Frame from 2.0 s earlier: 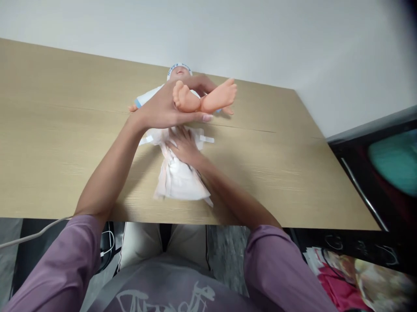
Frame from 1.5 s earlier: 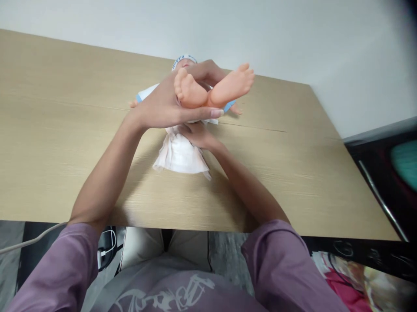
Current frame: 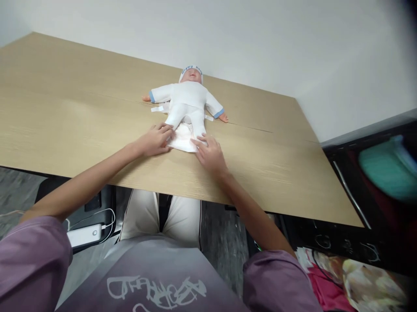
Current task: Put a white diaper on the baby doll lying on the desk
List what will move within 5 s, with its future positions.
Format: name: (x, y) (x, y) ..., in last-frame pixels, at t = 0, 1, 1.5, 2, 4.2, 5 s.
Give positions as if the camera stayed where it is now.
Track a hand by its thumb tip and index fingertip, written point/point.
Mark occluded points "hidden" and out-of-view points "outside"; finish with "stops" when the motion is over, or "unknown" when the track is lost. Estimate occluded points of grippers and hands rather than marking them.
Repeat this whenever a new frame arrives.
baby doll in white outfit: (188, 103) (188, 103) (188, 103) (188, 103) (188, 103) (188, 113)
white diaper: (183, 136) (187, 114) (191, 127) (190, 129) (183, 129) (186, 126)
left hand: (172, 149)/(174, 142) (184, 95)/(177, 101) (201, 107)/(201, 104) (205, 133)/(205, 115) (177, 104)/(173, 107) (180, 146)/(175, 149)
right hand: (195, 150)/(190, 141) (201, 101)/(200, 112) (211, 127)/(212, 129) (209, 133)/(214, 140) (179, 109)/(180, 95) (186, 154)/(183, 156)

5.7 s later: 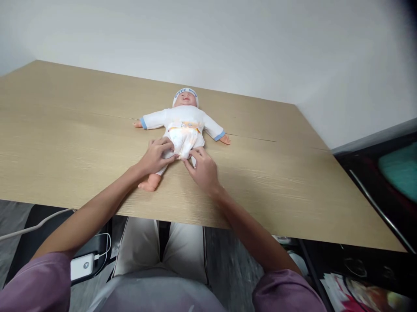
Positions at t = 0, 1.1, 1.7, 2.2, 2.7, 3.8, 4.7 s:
baby doll in white outfit: (184, 127) (184, 127) (184, 127) (184, 127) (185, 128) outside (179, 276)
white diaper: (183, 140) (183, 143) (183, 142) (182, 143) (184, 142) outside (191, 283)
left hand: (178, 155)/(172, 155) (178, 157)/(167, 144) (179, 150)/(177, 147) (178, 148)/(174, 147) (160, 135)/(155, 124) outside/(128, 304) (178, 295)/(186, 275)
right hand: (184, 158)/(186, 159) (189, 154)/(194, 155) (189, 153)/(194, 160) (190, 153)/(192, 155) (212, 140)/(218, 133) (203, 267)/(190, 250) (196, 253)/(192, 254)

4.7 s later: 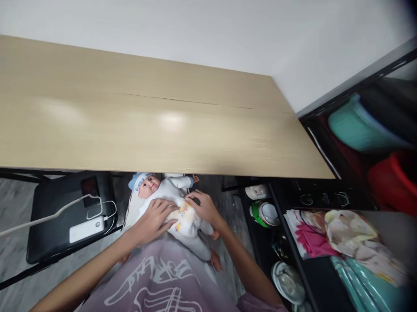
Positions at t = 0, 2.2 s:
baby doll in white outfit: (175, 208) (157, 212)
white diaper: (185, 218) (192, 192)
left hand: (175, 221)/(180, 209) (181, 227)/(189, 211)
right hand: (187, 199)/(185, 201) (195, 210)/(194, 211)

